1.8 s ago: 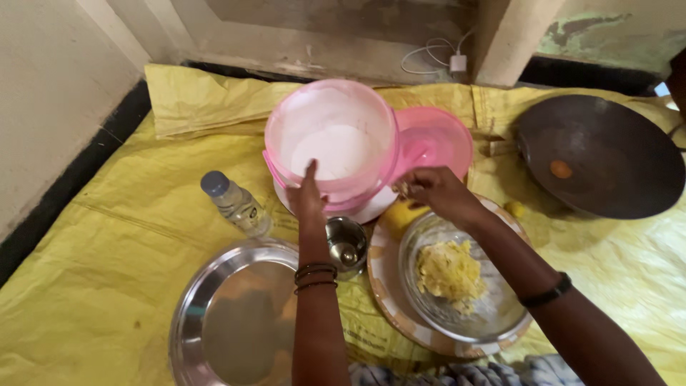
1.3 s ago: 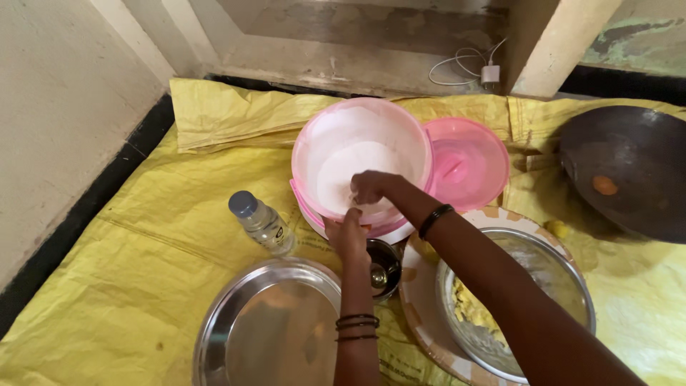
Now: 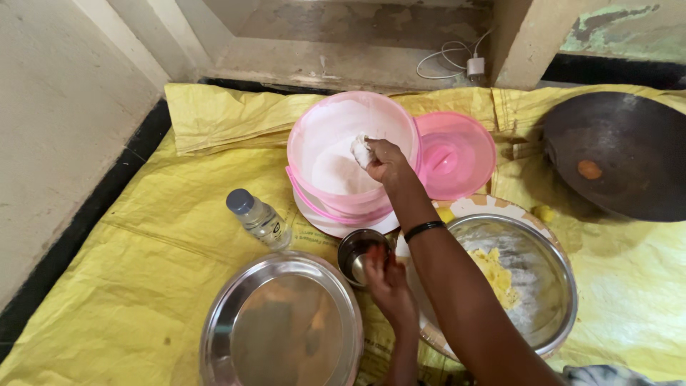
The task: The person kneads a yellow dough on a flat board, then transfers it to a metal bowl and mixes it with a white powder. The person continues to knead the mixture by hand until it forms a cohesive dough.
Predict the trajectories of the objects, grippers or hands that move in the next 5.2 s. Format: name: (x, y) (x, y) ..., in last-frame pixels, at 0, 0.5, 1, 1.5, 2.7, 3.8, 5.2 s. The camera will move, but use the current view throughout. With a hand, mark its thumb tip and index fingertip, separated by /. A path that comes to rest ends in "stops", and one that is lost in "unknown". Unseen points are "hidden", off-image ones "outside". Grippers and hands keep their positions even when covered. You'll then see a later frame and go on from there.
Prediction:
yellow dough: (494, 276) (494, 276) (494, 276) (498, 294) (543, 298) (535, 289) (516, 284)
handful of white flour: (362, 151) (461, 198) (483, 293) hidden hidden hidden hidden
left hand: (395, 265)/(375, 253) (426, 275)/(414, 257) (440, 275)/(430, 252) (438, 284)/(431, 245) (446, 283)/(443, 259) (439, 282)/(430, 252) (444, 288)/(435, 258)
right hand: (364, 137)/(359, 137) (473, 190)/(462, 185) (480, 299)/(488, 282) (515, 273)/(507, 262) (480, 306)/(462, 282) (512, 325)/(492, 314) (485, 270)/(481, 245)

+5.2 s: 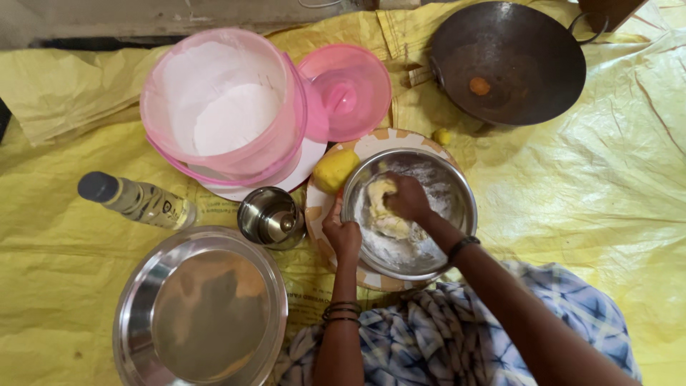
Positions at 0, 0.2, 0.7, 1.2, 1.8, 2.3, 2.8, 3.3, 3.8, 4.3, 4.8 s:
yellow dough: (387, 209) (393, 214) (391, 215) (381, 208) (392, 213) (390, 214) (382, 214) (395, 214) (383, 206) (400, 216) (393, 207)
right hand: (386, 201)/(381, 179) (395, 218)/(393, 187) (380, 235)/(358, 221) (379, 208)/(379, 181) (413, 238)/(404, 216) (377, 245)/(358, 222) (379, 205)/(373, 184) (419, 223)/(413, 197) (375, 221)/(355, 203) (426, 191)/(423, 178) (387, 234)/(362, 230)

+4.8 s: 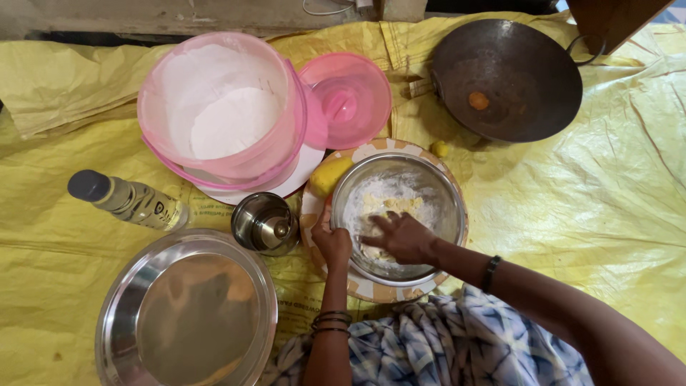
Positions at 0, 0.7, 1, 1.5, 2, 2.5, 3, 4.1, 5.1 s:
yellow dough: (391, 219) (393, 220) (387, 224) (379, 207) (393, 224) (386, 217) (396, 218) (411, 202) (394, 232)
right hand: (384, 245)/(359, 240) (410, 213)/(402, 196) (382, 253)/(364, 217) (379, 198)/(383, 177) (400, 242)/(390, 199) (375, 220)/(360, 201) (420, 204)/(422, 187) (413, 207)/(438, 184) (411, 246)/(383, 241)

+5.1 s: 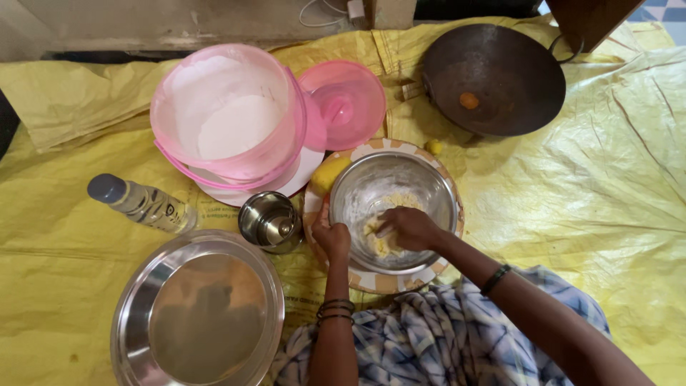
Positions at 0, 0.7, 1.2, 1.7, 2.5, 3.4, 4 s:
yellow dough: (389, 225) (387, 218) (396, 220) (374, 210) (390, 218) (394, 225) (380, 214)
right hand: (405, 238)/(379, 235) (374, 200)/(386, 183) (382, 253)/(367, 226) (374, 202)/(369, 181) (372, 244)/(346, 226) (410, 247)/(395, 209) (363, 222)/(347, 206)

